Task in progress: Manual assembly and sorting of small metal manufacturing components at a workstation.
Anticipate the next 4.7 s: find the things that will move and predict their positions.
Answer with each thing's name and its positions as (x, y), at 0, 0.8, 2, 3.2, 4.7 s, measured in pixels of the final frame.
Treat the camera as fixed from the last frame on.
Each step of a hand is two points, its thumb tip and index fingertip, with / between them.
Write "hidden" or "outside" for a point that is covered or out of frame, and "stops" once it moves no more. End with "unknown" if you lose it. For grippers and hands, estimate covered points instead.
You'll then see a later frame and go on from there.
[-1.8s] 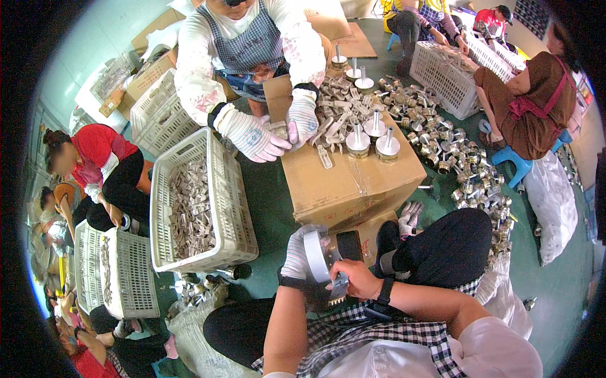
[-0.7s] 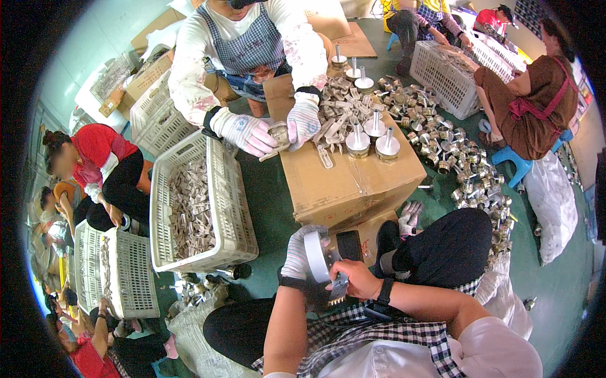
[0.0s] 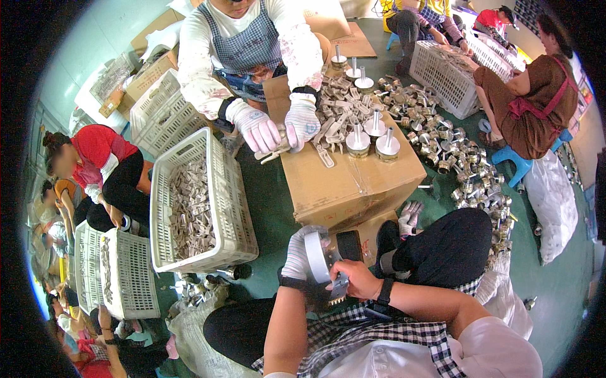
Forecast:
roll of clear tape: (318, 255) (318, 256) (320, 253) (343, 253) (341, 263)
serrated metal tape cutter: (338, 282) (339, 282) (342, 281) (327, 197) (342, 215)
left hand: (318, 235)/(321, 232) (316, 234)/(320, 230) (317, 230)/(323, 231) (344, 237)/(343, 228) (341, 248)/(340, 239)
right hand: (329, 291)/(336, 281) (330, 290)/(337, 279) (332, 289)/(339, 278) (340, 204)/(320, 189) (360, 222)/(342, 209)

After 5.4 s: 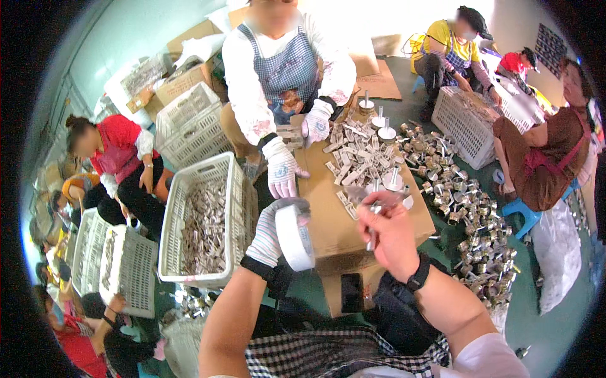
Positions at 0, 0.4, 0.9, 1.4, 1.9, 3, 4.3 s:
roll of clear tape: (295, 236) (280, 216) (277, 213) (275, 212) (284, 207) (299, 193) (319, 259)
serrated metal tape cutter: (372, 206) (314, 255) (313, 252) (391, 190) (374, 192) (273, 263) (368, 166)
left hand: (294, 213)/(303, 209) (289, 196)/(288, 189) (289, 202)/(283, 192) (284, 191)/(281, 183) (291, 191)/(286, 179) (301, 172)/(308, 172) (335, 251)/(343, 235)
right hand: (361, 213)/(368, 205) (318, 278)/(310, 260) (315, 278)/(310, 256) (380, 205)/(391, 184) (359, 216)/(370, 184) (272, 295)/(265, 262) (347, 178)/(361, 174)

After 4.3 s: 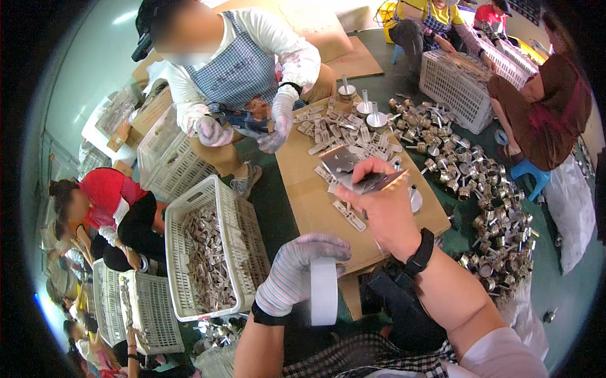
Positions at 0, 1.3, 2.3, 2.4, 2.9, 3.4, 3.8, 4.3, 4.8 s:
roll of clear tape: (324, 290) (271, 286) (238, 192) (242, 187) (256, 186) (259, 183) (262, 175) (305, 278) (330, 294)
serrated metal tape cutter: (360, 175) (342, 188) (397, 162) (398, 161) (391, 164) (377, 167) (380, 165) (386, 177) (347, 244)
left hand: (340, 276)/(346, 260) (261, 266)/(287, 250) (232, 173)/(251, 158) (238, 163)/(253, 151) (259, 165)/(264, 158) (265, 161)/(267, 159) (273, 158)/(272, 154) (307, 256)/(312, 250) (338, 279)/(334, 268)
right hand: (337, 196)/(353, 186) (330, 201)/(326, 191) (393, 169)/(398, 151) (394, 168)/(398, 152) (382, 173)/(390, 151) (369, 179)/(376, 154) (366, 180)/(377, 159) (377, 190)/(383, 167) (337, 271)/(342, 255)

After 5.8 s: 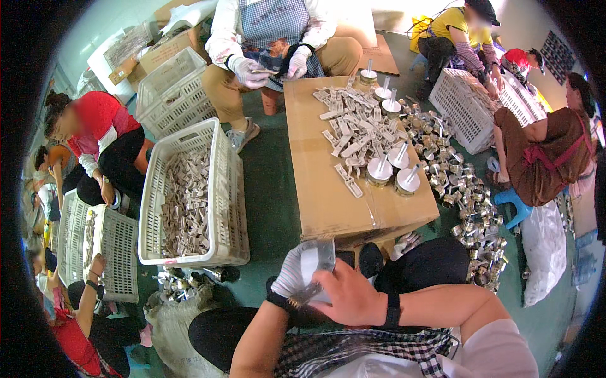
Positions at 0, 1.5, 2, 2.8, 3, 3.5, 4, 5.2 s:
roll of clear tape: (314, 266) (314, 275) (316, 274) (333, 273) (333, 273) (333, 270) (324, 275) (319, 273)
serrated metal tape cutter: (316, 277) (342, 223) (345, 220) (356, 221) (356, 221) (355, 221) (350, 222) (347, 221)
left hand: (312, 247)/(323, 246) (316, 251)/(321, 251) (316, 250)/(321, 249) (340, 259)/(343, 250) (339, 260)/(344, 250) (337, 259)/(340, 249) (332, 266)/(333, 255) (323, 257)/(326, 251)
right hand: (319, 301)/(317, 278) (353, 235)/(346, 229) (350, 230)/(349, 223) (355, 229)/(358, 219) (355, 229)/(357, 219) (352, 232)/(358, 220) (355, 231)/(353, 221) (355, 233)/(352, 223)

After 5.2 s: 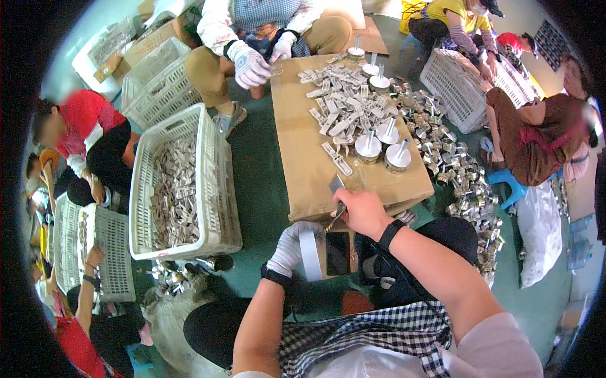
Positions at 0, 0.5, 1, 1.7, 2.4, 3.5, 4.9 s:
left hand: (315, 239)/(317, 233) (304, 231)/(310, 229) (304, 233)/(309, 231) (307, 237)/(310, 233) (307, 233)/(308, 229) stops

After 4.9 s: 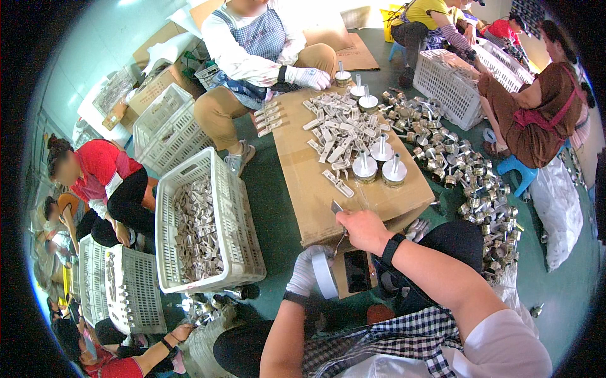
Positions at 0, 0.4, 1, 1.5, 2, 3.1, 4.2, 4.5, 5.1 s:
left hand: (319, 254)/(324, 253) (321, 255)/(325, 253) (321, 256)/(323, 254) (323, 257)/(325, 253) (322, 256)/(325, 254) (321, 255)/(325, 254) (333, 269)/(330, 260) stops

